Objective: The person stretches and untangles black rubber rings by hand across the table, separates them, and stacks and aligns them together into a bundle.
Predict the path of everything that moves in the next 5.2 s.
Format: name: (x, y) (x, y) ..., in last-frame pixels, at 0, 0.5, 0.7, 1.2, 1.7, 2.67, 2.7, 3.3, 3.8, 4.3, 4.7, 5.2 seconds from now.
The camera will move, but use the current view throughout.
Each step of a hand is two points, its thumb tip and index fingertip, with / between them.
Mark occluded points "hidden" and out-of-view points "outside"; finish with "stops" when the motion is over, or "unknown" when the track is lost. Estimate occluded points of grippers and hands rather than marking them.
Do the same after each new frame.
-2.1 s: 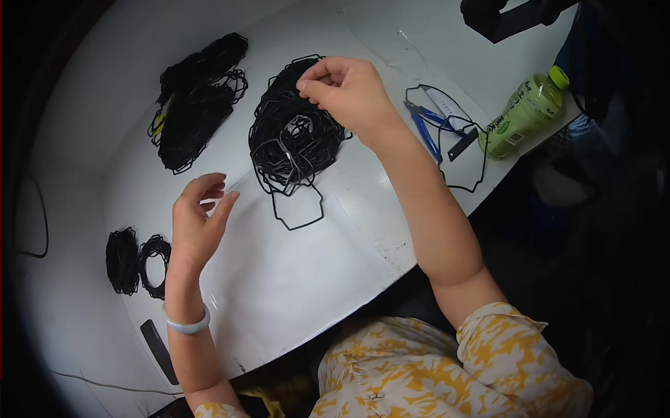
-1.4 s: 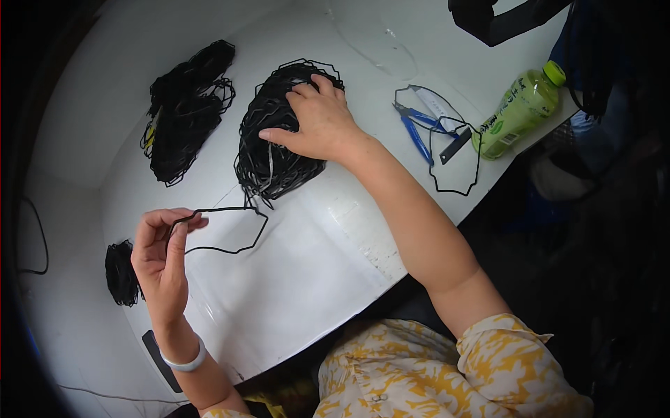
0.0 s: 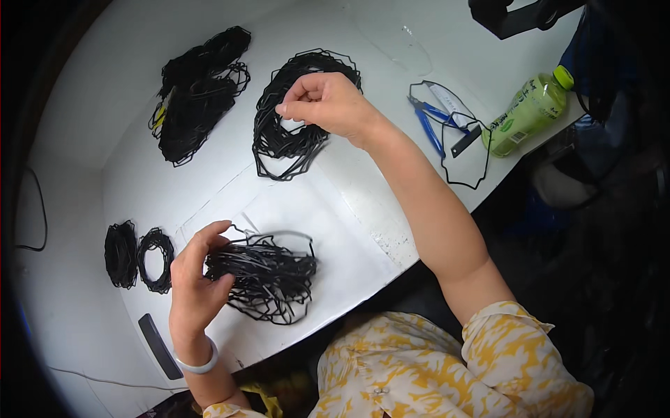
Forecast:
bundle of black rubber rings: (264, 277) (237, 252) (239, 238) (243, 232) (246, 229) (233, 236) (233, 236) (234, 232) (227, 232) (228, 239) stops
clear plastic tie strip: (265, 215) (245, 263) (254, 240) (238, 222) (428, 222) hidden hidden hidden hidden hidden hidden hidden
left hand: (220, 272)/(224, 229) (202, 229)/(205, 219) (212, 221)/(213, 215) (221, 227)/(218, 212) (221, 227)/(219, 210) (206, 219)/(216, 208) (209, 223)/(216, 207) (208, 234)/(213, 204) (206, 242)/(206, 203) (204, 241)/(201, 220) (206, 254)/(207, 243) (203, 254)/(200, 242)
right hand: (280, 113)/(287, 111) (234, 221)/(233, 220) (244, 198)/(249, 186) (268, 214)/(274, 207) (446, 182)/(444, 194) (238, 252)/(232, 237) (237, 254)/(231, 240) (241, 246)/(241, 245) (236, 240)/(235, 240) (228, 231)/(223, 223) (219, 236)/(217, 229) (218, 242)/(214, 237)

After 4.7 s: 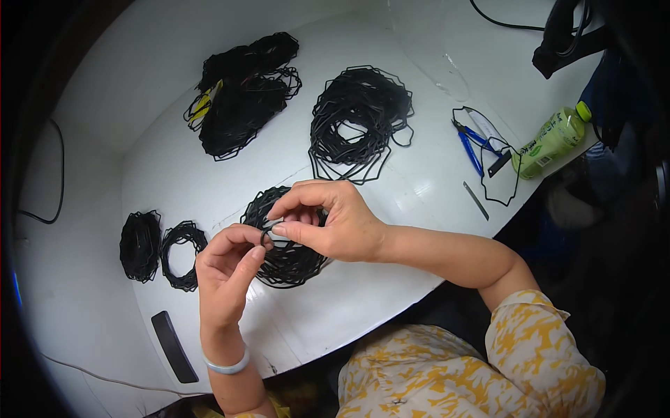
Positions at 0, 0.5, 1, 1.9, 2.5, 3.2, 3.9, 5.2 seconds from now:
bundle of black rubber rings: (285, 238) (285, 235) (286, 234) (281, 231) (284, 229) (295, 242) (273, 225) (272, 237)
single black rubber ring: hidden hidden hidden hidden hidden hidden (339, 177) (381, 175)
left hand: (260, 250)/(263, 238) (255, 250)/(254, 238) (261, 253)/(261, 243) (271, 245)/(268, 236) (268, 244)/(268, 235) (255, 231)/(265, 219) (185, 216)/(191, 204) (212, 230)/(215, 227)
right hand: (280, 232)/(277, 225) (281, 238)/(278, 231) (284, 236)/(283, 231) (299, 245)/(293, 233) (294, 232)/(298, 232) (296, 240)/(288, 237) (378, 162)/(376, 165) (425, 163)/(422, 165)

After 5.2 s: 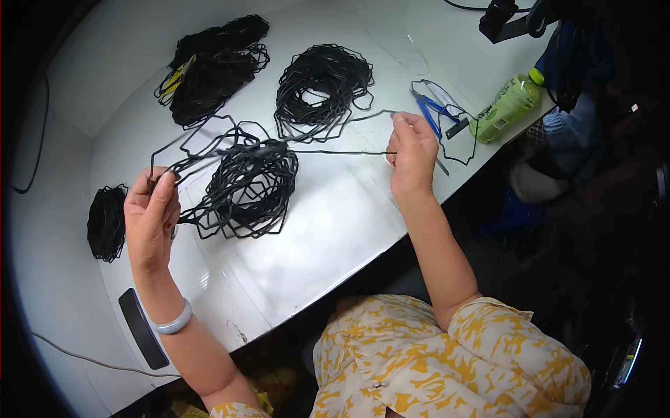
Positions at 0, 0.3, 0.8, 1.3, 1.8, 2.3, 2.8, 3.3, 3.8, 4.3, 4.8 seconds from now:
bundle of black rubber rings: (241, 186) (243, 188) (238, 187) (250, 184) (235, 186) (244, 179) (262, 178) (236, 198) (225, 204) (237, 196) (236, 196)
single black rubber ring: (345, 134) (369, 135) (403, 143) (459, 135) stops
left hand: (184, 179)/(186, 176) (176, 177)/(173, 170) (176, 174)/(173, 171) (179, 178)/(177, 164) (176, 193)/(168, 152) (129, 186)/(126, 168) (264, 209)/(246, 178) (99, 221)/(109, 219) (86, 234)/(143, 218) (122, 193)/(139, 188) (127, 182)/(144, 176)
right hand: (387, 120)/(384, 122) (409, 115)/(406, 117) (423, 114)/(420, 118) (393, 125)/(403, 91) (274, 171)/(269, 158) (352, 38)/(339, 50) (268, 206)/(264, 195) (273, 176)/(263, 148) (275, 247)/(238, 216) (293, 101)/(289, 109) (284, 124)/(289, 116)

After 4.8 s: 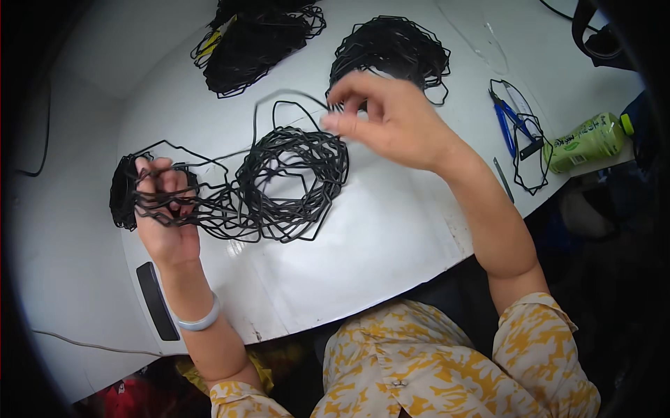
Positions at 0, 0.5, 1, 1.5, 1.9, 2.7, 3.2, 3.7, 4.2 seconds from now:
bundle of black rubber rings: (272, 188) (278, 185) (287, 199) (287, 198) (282, 195) (291, 214) (286, 224) (292, 195) (294, 201)
left hand: (139, 168)/(161, 160) (128, 174)/(127, 156) (256, 248)/(187, 132) (230, 185)/(236, 177) (171, 205)/(173, 169) (286, 239)/(240, 189) (215, 255)/(214, 237) (252, 169)/(240, 145) (251, 185)/(241, 164)
right hand: (340, 111)/(347, 100) (377, 60)/(375, 61) (352, 111)/(331, 120) (405, 38)/(384, 52) (382, 54)/(365, 57) (346, 135)/(338, 135) (341, 224)/(306, 197) (313, 122)/(306, 114) (310, 87)/(317, 86)

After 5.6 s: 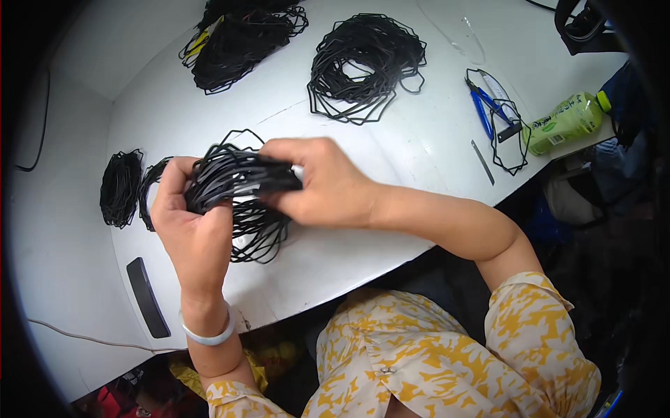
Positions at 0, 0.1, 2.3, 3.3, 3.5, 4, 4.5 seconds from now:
bundle of black rubber rings: (243, 193) (258, 181) (308, 224) (308, 195) (290, 181) (273, 176) (299, 151)
left hand: (217, 190)/(213, 176) (239, 188)/(227, 175) (178, 139)/(196, 133) (208, 184)/(326, 155) (177, 160)/(286, 129) (183, 152)/(274, 122) (306, 187)/(322, 165)
right hand: (263, 202)/(257, 170) (282, 160)/(271, 149) (290, 179)/(292, 173) (297, 158)/(283, 146) (299, 163)/(270, 125) (301, 117)/(257, 159) (366, 44)/(263, 101)

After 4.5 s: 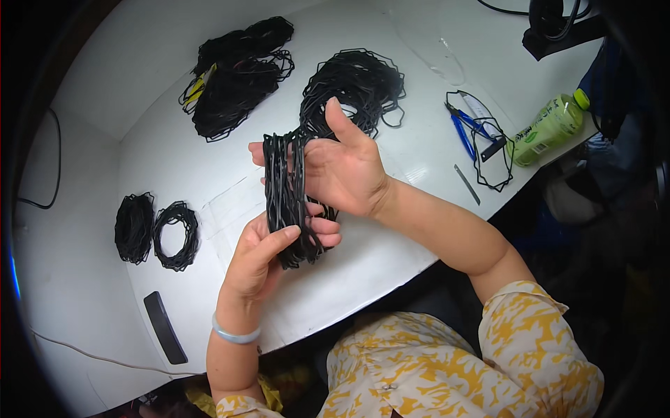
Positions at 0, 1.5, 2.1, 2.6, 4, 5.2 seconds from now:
bundle of black rubber rings: (290, 199) (250, 225) (300, 192) (295, 191) (258, 232) (295, 197)
left hand: (298, 229)/(313, 207) (125, 230)/(234, 164) (232, 206)/(327, 203) (293, 216)/(319, 208) (133, 223)/(239, 163) (282, 220)/(317, 210)
right hand: (336, 96)/(255, 154) (290, 150)/(248, 245) (373, 73)/(263, 137) (367, 73)/(259, 142) (290, 156)/(243, 264) (368, 75)/(259, 148)

